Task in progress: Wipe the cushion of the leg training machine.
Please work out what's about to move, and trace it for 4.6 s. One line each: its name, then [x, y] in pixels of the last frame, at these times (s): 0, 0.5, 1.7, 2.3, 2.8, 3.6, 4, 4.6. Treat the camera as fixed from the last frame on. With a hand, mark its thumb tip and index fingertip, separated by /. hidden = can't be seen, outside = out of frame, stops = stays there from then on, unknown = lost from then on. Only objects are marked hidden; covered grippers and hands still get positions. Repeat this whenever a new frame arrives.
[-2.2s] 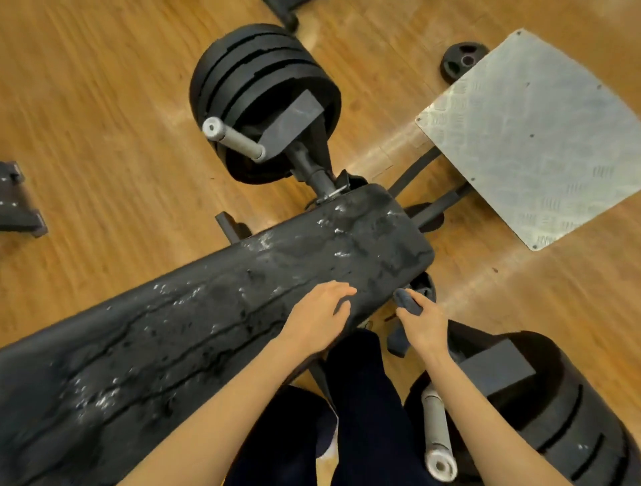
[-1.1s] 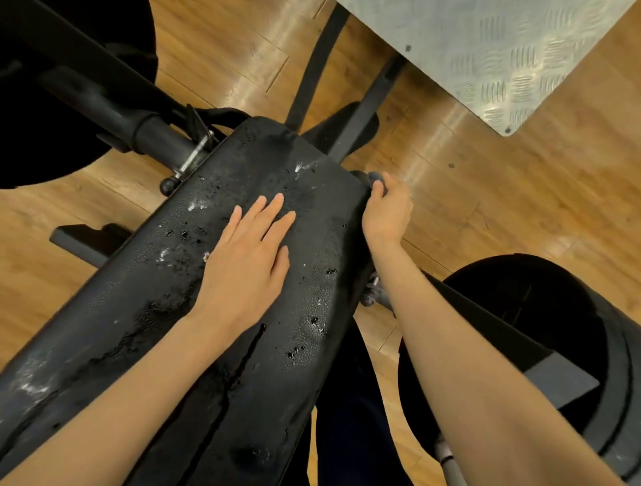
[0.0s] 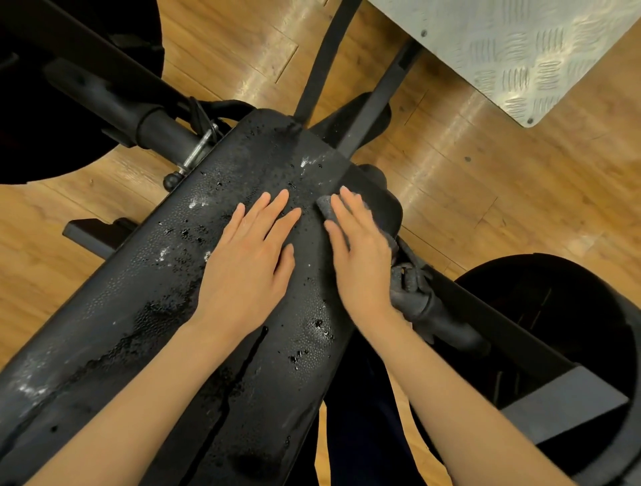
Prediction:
small gray cleaning cloth: [330, 210] [322, 203] [307, 146] [328, 173] [296, 174] [260, 168] [236, 157] [193, 183]
left hand: [289, 243]/[294, 207] [258, 226]/[249, 179] [257, 225]/[242, 180] [257, 226]/[242, 181] [256, 225]/[241, 181] [229, 241]/[208, 191] [191, 285]/[159, 231] [188, 284]/[153, 234]
right hand: [333, 223]/[338, 198] [327, 212]/[328, 186] [305, 150]/[305, 128] [325, 178]/[324, 154] [292, 177]/[291, 150] [261, 175]/[257, 146] [237, 166]/[231, 137] [192, 188]/[184, 166]

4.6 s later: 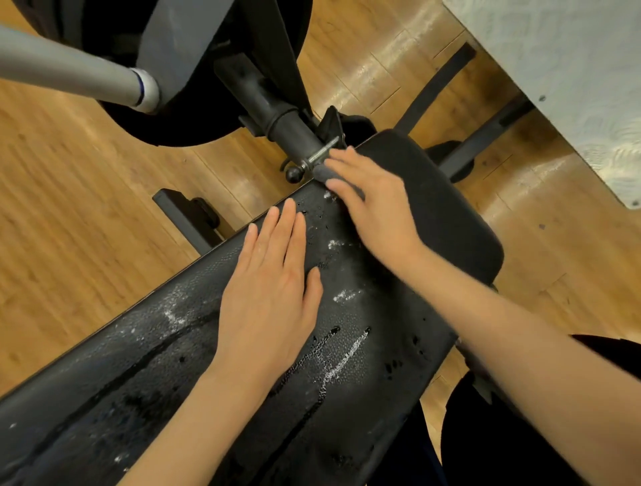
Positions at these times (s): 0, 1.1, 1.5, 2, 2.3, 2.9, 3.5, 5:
small gray cleaning cloth: [330, 176] [330, 221] [335, 214] [328, 171] [333, 168] [332, 199] [333, 189] [361, 213]
left hand: [314, 264]/[293, 211] [310, 273]/[289, 216] [289, 304]/[262, 244] [290, 303]/[262, 244] [289, 303]/[262, 244] [289, 303]/[262, 244] [292, 301]/[263, 243] [292, 303]/[267, 242]
right hand: [330, 181]/[326, 160] [327, 226]/[329, 206] [327, 212]/[329, 205] [328, 171]/[327, 166] [335, 170]/[339, 162] [330, 196]/[330, 186] [325, 182]/[323, 179] [365, 220]/[367, 206]

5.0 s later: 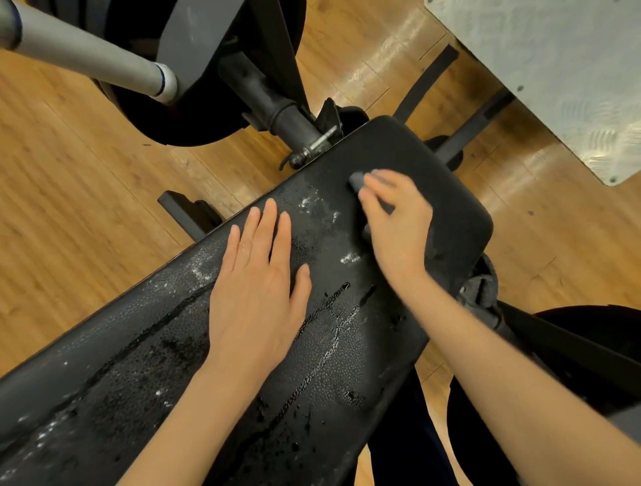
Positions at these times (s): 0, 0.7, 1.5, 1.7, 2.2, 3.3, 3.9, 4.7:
small gray cleaning cloth: [361, 186] [394, 183] [428, 204] [401, 261] [442, 254] [385, 348] [364, 269] [329, 293]
left hand: [304, 262]/[278, 211] [303, 262]/[278, 212] [307, 266]/[284, 208] [321, 294]/[302, 238] [323, 301]/[310, 234] [320, 298]/[307, 236] [241, 409]/[206, 335] [241, 408]/[198, 338]
right hand: [365, 191]/[366, 180] [397, 191]/[401, 172] [434, 211]/[441, 193] [408, 270]/[414, 248] [446, 264]/[456, 246] [388, 355]/[390, 334] [362, 276]/[362, 257] [329, 304]/[325, 279]

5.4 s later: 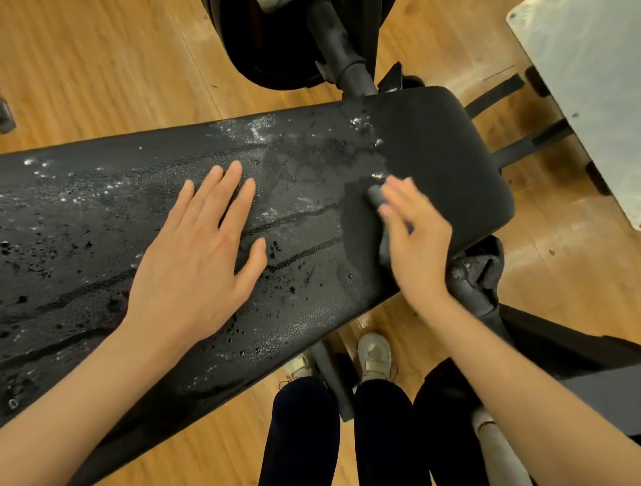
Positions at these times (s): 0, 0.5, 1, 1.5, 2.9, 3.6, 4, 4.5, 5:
small gray cleaning cloth: [381, 205] [400, 185] [368, 193] [399, 159] [388, 178] [358, 167] [360, 174] [355, 120] [357, 93]
right hand: [388, 208]/[388, 187] [390, 186]/[395, 169] [369, 196]/[359, 183] [397, 157]/[395, 156] [384, 177]/[378, 172] [359, 172]/[354, 160] [357, 178]/[347, 166] [361, 117]/[354, 105] [359, 86]/[353, 78]

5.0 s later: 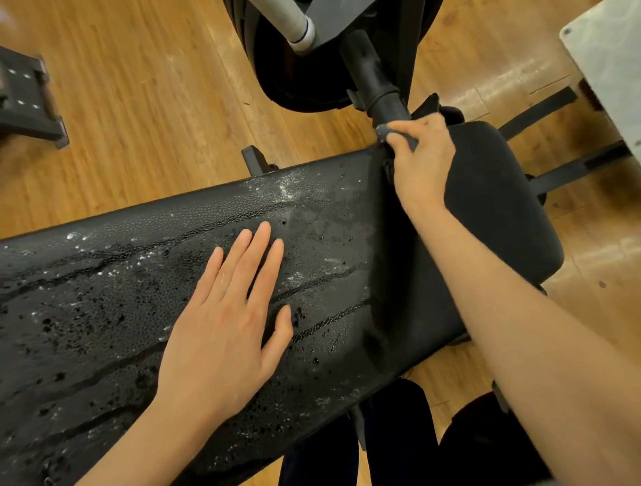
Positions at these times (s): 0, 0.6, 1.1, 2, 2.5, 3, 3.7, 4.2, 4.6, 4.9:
small gray cleaning cloth: [390, 138] [387, 191] [391, 149] [335, 171] [349, 157] [319, 160] [288, 199] [280, 204] [283, 212] [307, 264]
left hand: [288, 305]/[274, 243] [286, 307]/[272, 243] [286, 305]/[271, 244] [287, 305]/[273, 243] [287, 304]/[273, 242] [289, 304]/[272, 241] [252, 294]/[222, 234] stops
right hand: [392, 132]/[386, 123] [393, 189]/[389, 178] [401, 146]/[399, 137] [344, 170]/[330, 155] [357, 162]/[353, 144] [322, 167]/[312, 148] [294, 211]/[281, 184] [291, 213]/[281, 189] [293, 215]/[284, 190] [313, 276]/[301, 246]

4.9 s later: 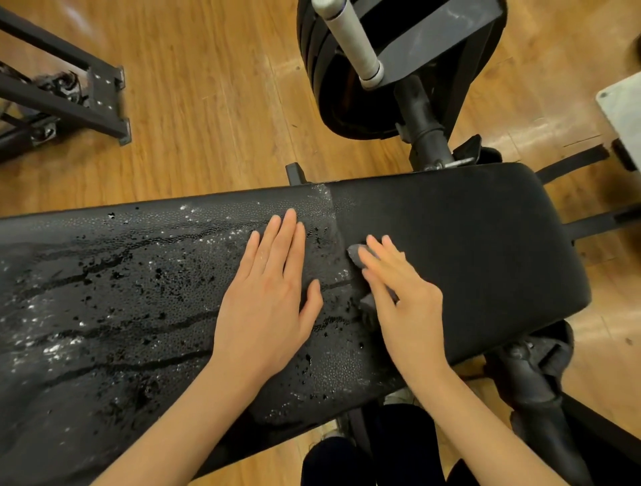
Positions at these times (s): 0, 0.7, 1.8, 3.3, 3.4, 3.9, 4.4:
small gray cleaning cloth: [362, 261] [385, 269] [369, 306] [428, 322] [430, 351] [461, 358] [462, 365]
left hand: [316, 276]/[295, 222] [313, 277]/[293, 222] [312, 354]/[301, 289] [327, 362]/[320, 289] [327, 368]/[331, 298] [342, 413]/[373, 368] [338, 426]/[372, 361]
right hand: [365, 272]/[359, 244] [390, 277]/[386, 250] [379, 319]/[379, 297] [431, 334]/[442, 312] [416, 342]/[454, 331] [459, 362]/[488, 357] [460, 375]/[482, 366]

